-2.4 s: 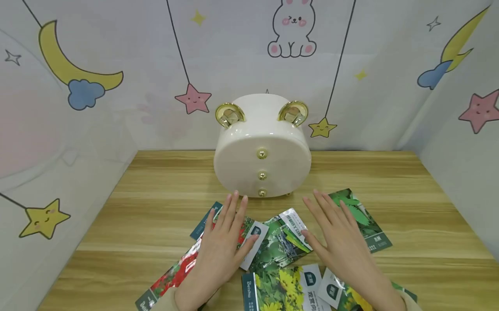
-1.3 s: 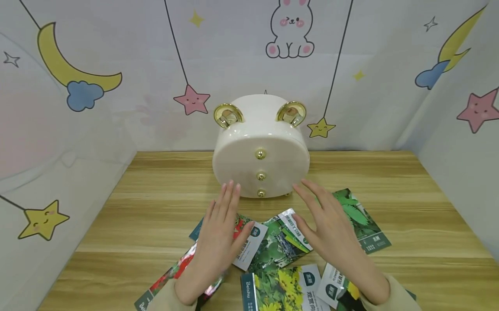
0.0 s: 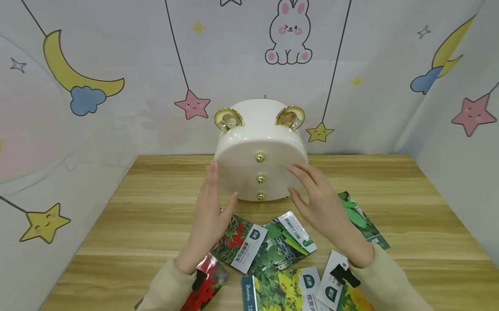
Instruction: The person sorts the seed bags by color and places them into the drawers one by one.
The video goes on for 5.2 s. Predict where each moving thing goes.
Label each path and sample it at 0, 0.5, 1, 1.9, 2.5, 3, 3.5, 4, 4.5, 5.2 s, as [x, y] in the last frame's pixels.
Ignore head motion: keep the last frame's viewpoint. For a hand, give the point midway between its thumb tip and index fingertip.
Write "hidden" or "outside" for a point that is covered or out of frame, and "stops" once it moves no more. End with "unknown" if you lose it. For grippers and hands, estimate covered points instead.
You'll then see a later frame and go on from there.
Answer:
left hand: [223, 180] [218, 171] [215, 165] [219, 163] stops
right hand: [284, 179] [275, 172] [267, 165] [256, 159] [255, 158] [255, 157] [255, 158] [255, 160] [254, 163] [254, 169]

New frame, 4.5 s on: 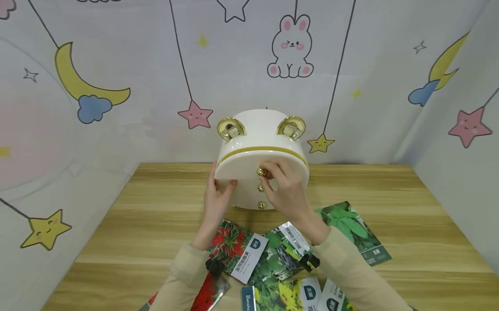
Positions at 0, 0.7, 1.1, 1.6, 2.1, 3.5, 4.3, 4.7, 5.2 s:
white top drawer with gold knob: [260, 165] [261, 167] [261, 168] [261, 171] [262, 173] [262, 179] [262, 182] stops
right hand: [256, 171] [256, 177] [256, 180] [258, 185] [257, 189] [257, 200] [257, 206] [257, 209] [256, 214]

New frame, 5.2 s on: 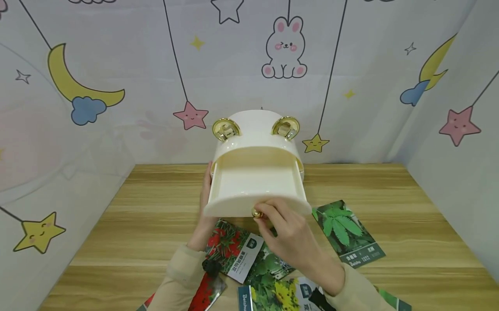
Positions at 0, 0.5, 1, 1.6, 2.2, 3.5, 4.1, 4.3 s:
left hand: [215, 173] [213, 173] [213, 174] [212, 175] [206, 185] [203, 223] [200, 247] [192, 258]
right hand: [251, 212] [252, 214] [252, 215] [254, 215] [255, 222] [242, 241] [234, 245] [229, 249]

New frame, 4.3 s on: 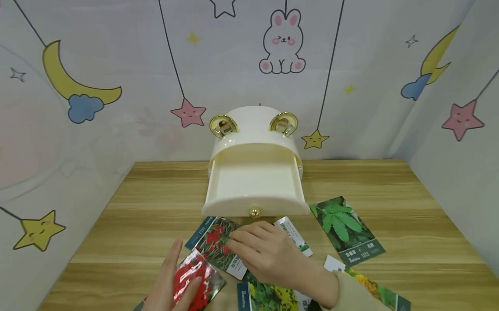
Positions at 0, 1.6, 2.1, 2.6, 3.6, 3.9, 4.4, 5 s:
seed packet with dense red salvia flowers: [186, 282] [186, 282] [186, 285] [184, 286] [183, 287] [183, 289] [179, 290] [173, 286]
right hand: [225, 247] [204, 288] [205, 291] [205, 287] [210, 281] [211, 277] [198, 269] [195, 267]

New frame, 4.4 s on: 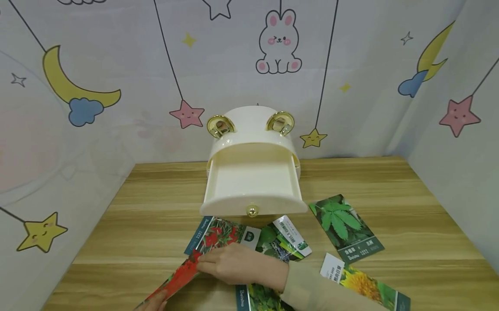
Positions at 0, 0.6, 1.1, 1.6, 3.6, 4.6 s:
seed packet with dense red salvia flowers: [172, 283] [166, 281] [163, 276] [159, 271] [162, 229] [204, 197]
right hand: [198, 268] [195, 266] [196, 260] [198, 255] [205, 232] [247, 202]

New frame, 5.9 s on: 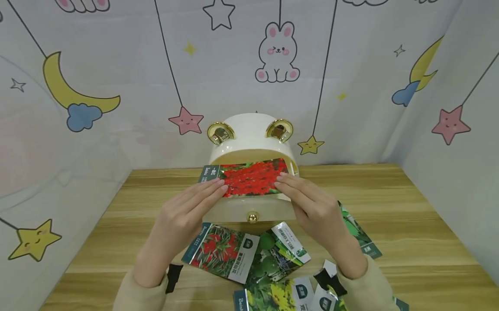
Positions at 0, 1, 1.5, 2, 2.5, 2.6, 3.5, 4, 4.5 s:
left hand: [208, 192] [219, 188] [223, 187] [225, 189] [225, 189] [224, 189] [219, 184] [219, 189] [216, 193]

